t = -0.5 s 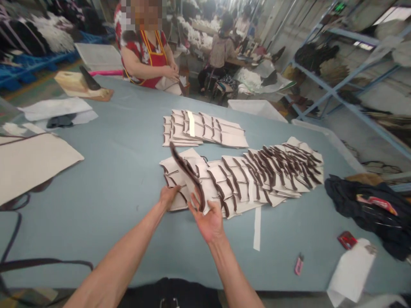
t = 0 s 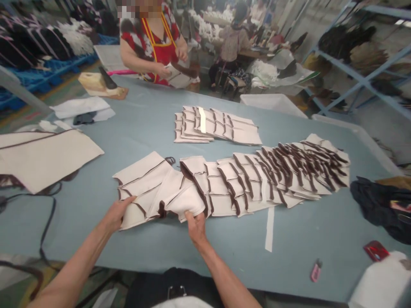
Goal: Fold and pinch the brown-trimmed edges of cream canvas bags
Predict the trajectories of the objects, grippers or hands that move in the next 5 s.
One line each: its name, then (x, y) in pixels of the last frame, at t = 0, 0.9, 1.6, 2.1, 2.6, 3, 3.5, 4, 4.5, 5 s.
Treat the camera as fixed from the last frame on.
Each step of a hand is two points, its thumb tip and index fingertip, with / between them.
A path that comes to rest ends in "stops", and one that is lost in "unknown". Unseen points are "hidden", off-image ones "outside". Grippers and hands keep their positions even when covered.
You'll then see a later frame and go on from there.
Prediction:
cream canvas bag with brown trim: (183, 193) (133, 240) (187, 277) (275, 294) (215, 299) outside outside outside outside outside
left hand: (133, 194)/(134, 194) (131, 224)/(140, 215) (143, 233)/(155, 220) (166, 209)/(167, 199) (152, 224)/(160, 214) (166, 271)/(171, 271) (187, 294)/(190, 284) outside outside outside
right hand: (185, 210)/(183, 206) (173, 239)/(173, 227) (216, 278)/(199, 265) (320, 273)/(303, 286) (217, 257)/(231, 279) (207, 274)/(201, 281) (213, 291)/(204, 273) outside outside outside

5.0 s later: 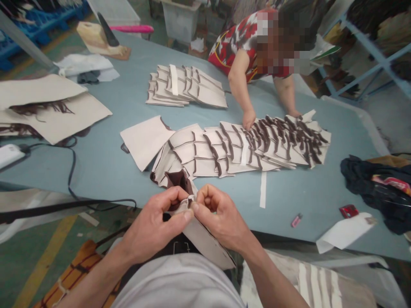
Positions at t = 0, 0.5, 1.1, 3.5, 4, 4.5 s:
cream canvas bag with brown trim: (196, 222) (188, 221) (182, 206) (169, 169) (192, 203) (194, 216)
white tape strip: (245, 152) (245, 152) (245, 152) (183, 116) (192, 161) (215, 178)
left hand: (192, 208)/(187, 215) (187, 196)/(184, 209) (183, 174)/(178, 186) (162, 145)/(164, 153) (192, 156)/(189, 163) (199, 174)/(189, 186)
right hand: (190, 206)/(200, 209) (186, 201)/(191, 203) (186, 192)/(185, 198) (192, 130)/(180, 124) (205, 170)/(189, 165) (245, 162)/(226, 187)

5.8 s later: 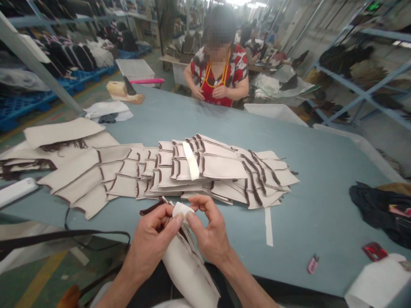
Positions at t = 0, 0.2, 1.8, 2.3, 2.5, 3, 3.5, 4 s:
cream canvas bag with brown trim: (186, 261) (189, 258) hidden hidden hidden (167, 193) (168, 209) (168, 212)
white tape strip: (184, 211) (186, 209) hidden hidden hidden (181, 203) (180, 205) (178, 204)
right hand: (190, 215)/(189, 202) (193, 209)/(191, 201) (169, 178)/(168, 182) (168, 176)/(168, 172) unknown

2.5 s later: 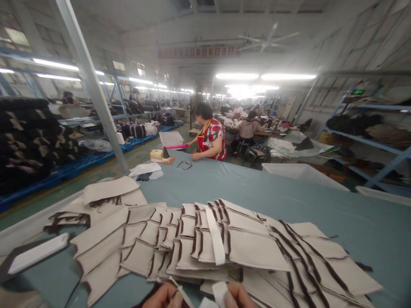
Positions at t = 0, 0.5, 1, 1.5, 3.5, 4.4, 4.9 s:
cream canvas bag with brown trim: hidden (203, 299) outside outside outside outside outside

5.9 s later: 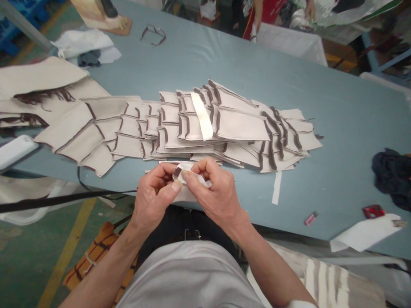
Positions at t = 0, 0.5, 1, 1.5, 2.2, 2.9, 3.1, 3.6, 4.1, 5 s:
cream canvas bag with brown trim: (184, 190) (184, 191) (178, 195) (178, 193) (191, 205) (176, 263) (170, 276) (177, 274) (182, 268) (201, 266)
white tape strip: (187, 175) (188, 176) (186, 186) (184, 185) (196, 210) (186, 262) (178, 282) (179, 285) (185, 280) (194, 275)
left hand: (181, 180)/(180, 178) (181, 179)/(182, 181) (177, 185)/(179, 187) (175, 175)/(176, 177) (180, 179)/(184, 183) (156, 226)/(156, 229) (154, 236)/(158, 241) (156, 227)/(157, 221) (166, 218)/(173, 207) (181, 212)/(174, 205)
right hand: (184, 173)/(193, 180) (184, 175)/(194, 182) (180, 175)/(189, 185) (178, 163)/(186, 183) (235, 194)/(233, 181) (150, 246)/(173, 216) (144, 275)/(181, 213) (160, 232)/(188, 216) (181, 215)/(200, 217) (186, 221)/(198, 224)

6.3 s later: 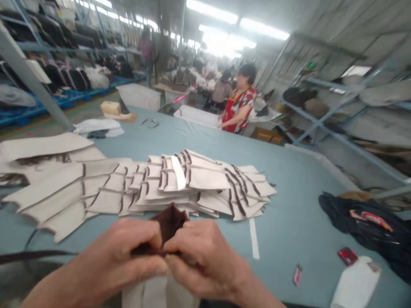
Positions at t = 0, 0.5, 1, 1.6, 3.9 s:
cream canvas bag with brown trim: (164, 274) (166, 260) (168, 246) (166, 261) hidden
white tape strip: (177, 293) (167, 277) (159, 262) (165, 262) hidden

